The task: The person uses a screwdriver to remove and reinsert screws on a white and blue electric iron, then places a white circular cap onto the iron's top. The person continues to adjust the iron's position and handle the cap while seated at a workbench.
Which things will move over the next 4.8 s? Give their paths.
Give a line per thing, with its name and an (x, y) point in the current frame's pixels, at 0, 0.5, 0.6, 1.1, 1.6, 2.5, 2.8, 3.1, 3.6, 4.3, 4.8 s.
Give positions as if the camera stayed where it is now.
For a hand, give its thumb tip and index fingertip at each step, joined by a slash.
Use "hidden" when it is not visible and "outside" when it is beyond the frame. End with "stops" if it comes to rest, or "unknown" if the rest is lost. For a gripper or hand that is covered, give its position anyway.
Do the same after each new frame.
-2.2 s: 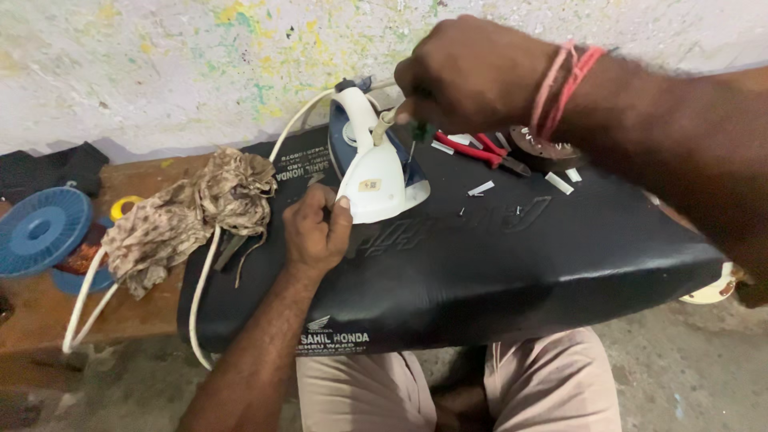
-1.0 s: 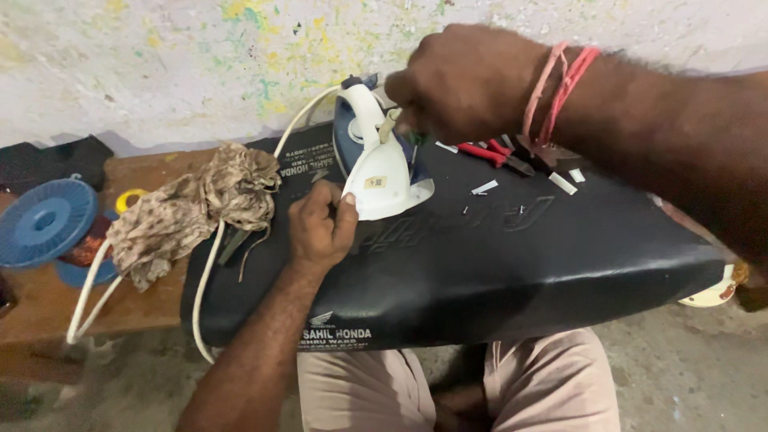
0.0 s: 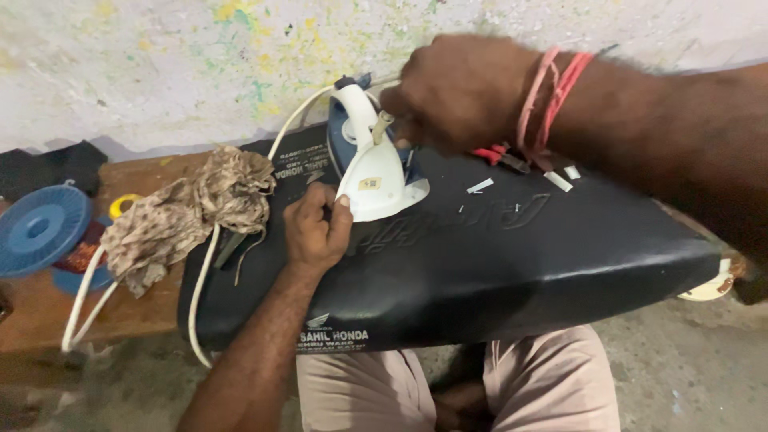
right hand: (414, 134)/(408, 114) (413, 134)/(396, 114) (407, 137)/(405, 115) (418, 132)/(398, 116) (414, 138)/(402, 118) (422, 141)/(419, 126) (424, 136)/(411, 114) (424, 135)/(407, 118) (418, 139)/(414, 118) (415, 140)/(412, 119) (415, 126)/(404, 112)

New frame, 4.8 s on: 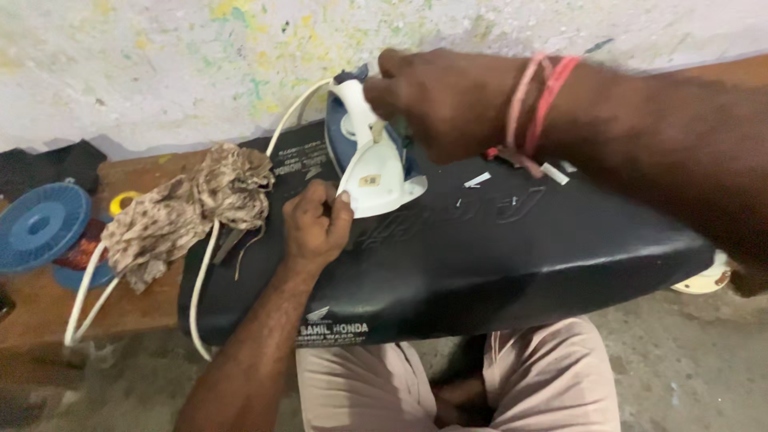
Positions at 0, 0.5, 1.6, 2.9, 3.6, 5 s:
green-handled screwdriver: (407, 138) (410, 141) hidden hidden hidden (497, 155)
left hand: (343, 194)/(332, 204) (344, 196)/(332, 207) (347, 199)/(336, 209) (350, 194)/(336, 206) (350, 196)/(336, 208) (352, 161)/(327, 121)
right hand: (404, 120)/(393, 107) (416, 135)/(385, 115) (411, 156)/(421, 133) (418, 149)/(422, 128) (409, 149)/(417, 127) (523, 173)/(505, 154)

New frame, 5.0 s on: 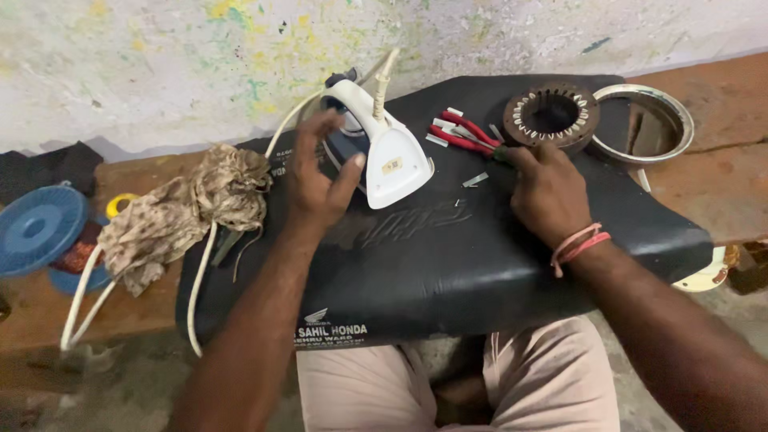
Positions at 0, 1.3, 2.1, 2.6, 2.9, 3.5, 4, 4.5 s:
green-handled screwdriver: (497, 154) (501, 170) stops
left hand: (354, 158)/(331, 119) (381, 159)/(361, 95) (380, 160)/(360, 96) (375, 164)/(366, 95) (375, 164)/(366, 93) (376, 159)/(358, 94) (385, 163)/(350, 92) (388, 159)/(344, 86)
right hand: (522, 172)/(505, 153) (381, 212)/(404, 135) (403, 196)/(440, 155) (372, 218)/(431, 146) (378, 206)/(430, 140) (380, 208)/(418, 140) (394, 208)/(416, 130) (408, 195)/(418, 131)

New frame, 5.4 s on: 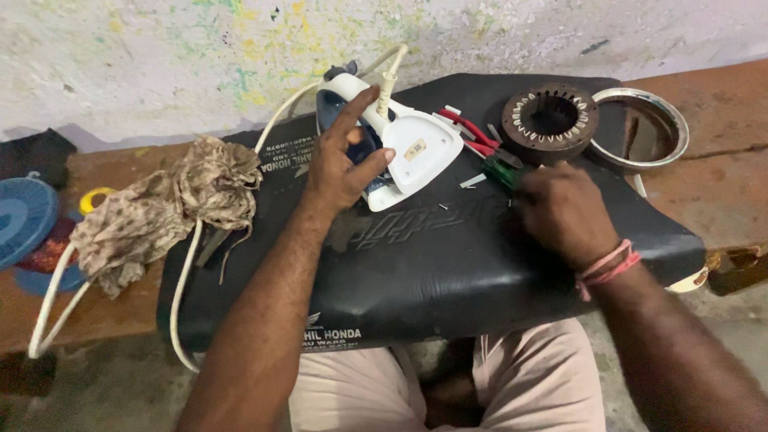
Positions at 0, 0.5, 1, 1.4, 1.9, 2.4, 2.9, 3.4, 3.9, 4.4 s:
white and blue electric iron: (384, 138) (381, 138) (382, 136) (376, 136) (372, 136) (362, 131) stops
right hand: (521, 201)/(516, 190) (518, 216)/(509, 205) (473, 212)/(470, 202) (416, 216)/(410, 210) (395, 196)/(389, 187) (391, 194)/(383, 182) (383, 184)/(376, 167) (386, 184)/(377, 169) (390, 187)/(376, 173) (392, 185)/(385, 175)

